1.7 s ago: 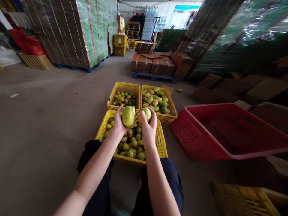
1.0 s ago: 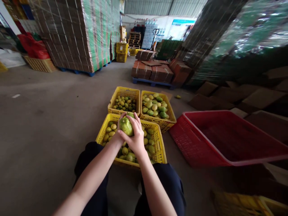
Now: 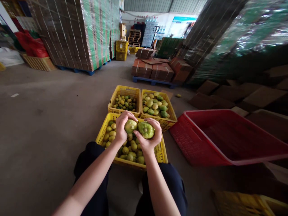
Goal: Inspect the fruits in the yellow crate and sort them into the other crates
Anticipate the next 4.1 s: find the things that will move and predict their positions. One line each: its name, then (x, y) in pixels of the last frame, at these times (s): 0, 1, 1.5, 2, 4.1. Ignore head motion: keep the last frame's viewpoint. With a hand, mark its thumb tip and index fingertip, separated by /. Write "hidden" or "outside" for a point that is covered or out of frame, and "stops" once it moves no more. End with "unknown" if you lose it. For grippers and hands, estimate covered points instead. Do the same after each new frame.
large bumpy green lemon: (146, 130) (142, 123) (141, 126) (142, 126) (143, 128)
small green-yellow lemon: (130, 126) (131, 119) (130, 121) (130, 122) (134, 123)
left hand: (127, 115)/(135, 122) (129, 110)/(136, 113) (128, 109)/(132, 111) (127, 113)/(128, 115) (134, 114)/(135, 117)
right hand: (133, 130)/(146, 121) (144, 116)/(141, 118) (144, 115)/(139, 117) (148, 116)/(143, 118) (150, 121)/(147, 122)

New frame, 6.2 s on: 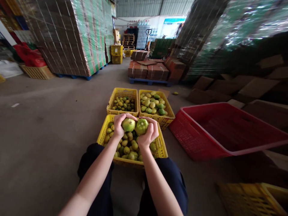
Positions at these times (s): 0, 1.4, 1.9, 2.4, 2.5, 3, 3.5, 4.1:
large bumpy green lemon: (142, 127) (133, 124) (136, 124) (136, 124) (136, 124) (138, 120) (139, 121) (135, 123)
small green-yellow lemon: (129, 125) (123, 120) (121, 118) (121, 117) (121, 116) (123, 115) (122, 116) (124, 117)
left hand: (124, 114)/(134, 120) (120, 110)/(122, 114) (117, 114)/(119, 111) (115, 112)/(119, 110) (116, 112)/(119, 110) (117, 110)/(120, 111) (116, 111)/(121, 113) (120, 109)/(123, 112)
right hand: (152, 123)/(142, 119) (134, 116)/(135, 118) (143, 118)/(139, 119) (143, 116)/(139, 120) (143, 117)/(137, 119) (144, 114)/(141, 115) (144, 117)/(138, 117) (138, 115)/(136, 116)

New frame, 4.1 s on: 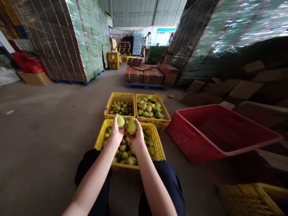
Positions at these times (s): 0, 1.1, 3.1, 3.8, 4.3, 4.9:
large bumpy green lemon: (132, 127) (137, 128) (135, 126) (136, 129) (138, 128) (138, 127)
small green-yellow lemon: (121, 121) (127, 123) (126, 122) (127, 123) (129, 124) (123, 121)
left hand: (117, 113)/(119, 116) (122, 114)/(127, 118) (124, 112)/(127, 116) (123, 117)/(128, 119) (124, 117)/(129, 119) (119, 116)/(122, 115)
right hand: (135, 119)/(132, 120) (141, 119)/(138, 121) (133, 118)/(138, 120) (138, 120)/(138, 121) (139, 120)/(140, 121) (142, 121)/(139, 123)

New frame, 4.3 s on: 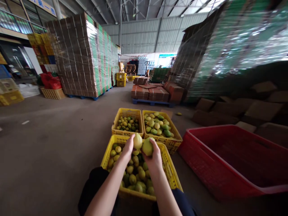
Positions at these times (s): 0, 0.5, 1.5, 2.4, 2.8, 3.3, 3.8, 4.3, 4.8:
large bumpy green lemon: (148, 147) (147, 145) (143, 146) (147, 146) (149, 145) (146, 146) (146, 148) (141, 146) (145, 147)
small green-yellow lemon: (137, 142) (132, 138) (127, 142) (132, 141) (132, 142) (131, 143) (134, 145) (130, 141) (131, 141)
left hand: (133, 134)/(138, 136) (128, 133)/(131, 132) (123, 136)/(129, 135) (128, 134)/(132, 134) (128, 136)/(131, 135) (131, 140)/(133, 137) (131, 135)/(135, 140) (127, 134)/(130, 136) (128, 135)/(133, 134)
right hand: (149, 138)/(150, 139) (151, 140)/(149, 141) (146, 140)/(144, 140) (151, 138)/(147, 139) (155, 140)/(151, 140) (151, 140)/(144, 139) (152, 140)/(149, 143) (141, 139)/(141, 140) (148, 139)/(143, 140)

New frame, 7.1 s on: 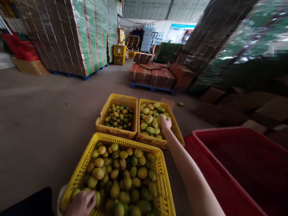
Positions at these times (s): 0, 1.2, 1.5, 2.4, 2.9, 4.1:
left hand: (95, 198)/(92, 205) (95, 191)/(94, 195) (94, 190)/(93, 191) (86, 192)/(87, 186) (103, 182)/(107, 181) (112, 172)/(110, 164)

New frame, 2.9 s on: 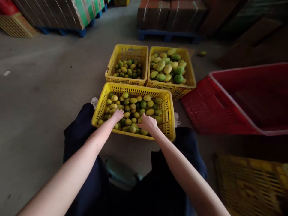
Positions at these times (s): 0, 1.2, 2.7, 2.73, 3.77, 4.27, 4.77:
round yellow lemon: hidden (143, 112) (140, 105) (140, 106) (139, 106) (136, 102) (138, 107)
left hand: (121, 119)/(124, 119) (128, 107)/(125, 104) (134, 97)/(133, 100) (133, 96)/(133, 100) (130, 93)/(128, 99) (120, 87)/(125, 94) (118, 90)/(122, 95)
right hand: (137, 123)/(142, 116) (139, 115)/(145, 109) (138, 108)/(142, 105) (137, 109)/(142, 105) (135, 109)/(143, 106) (136, 103)/(140, 102) (138, 100)/(135, 104)

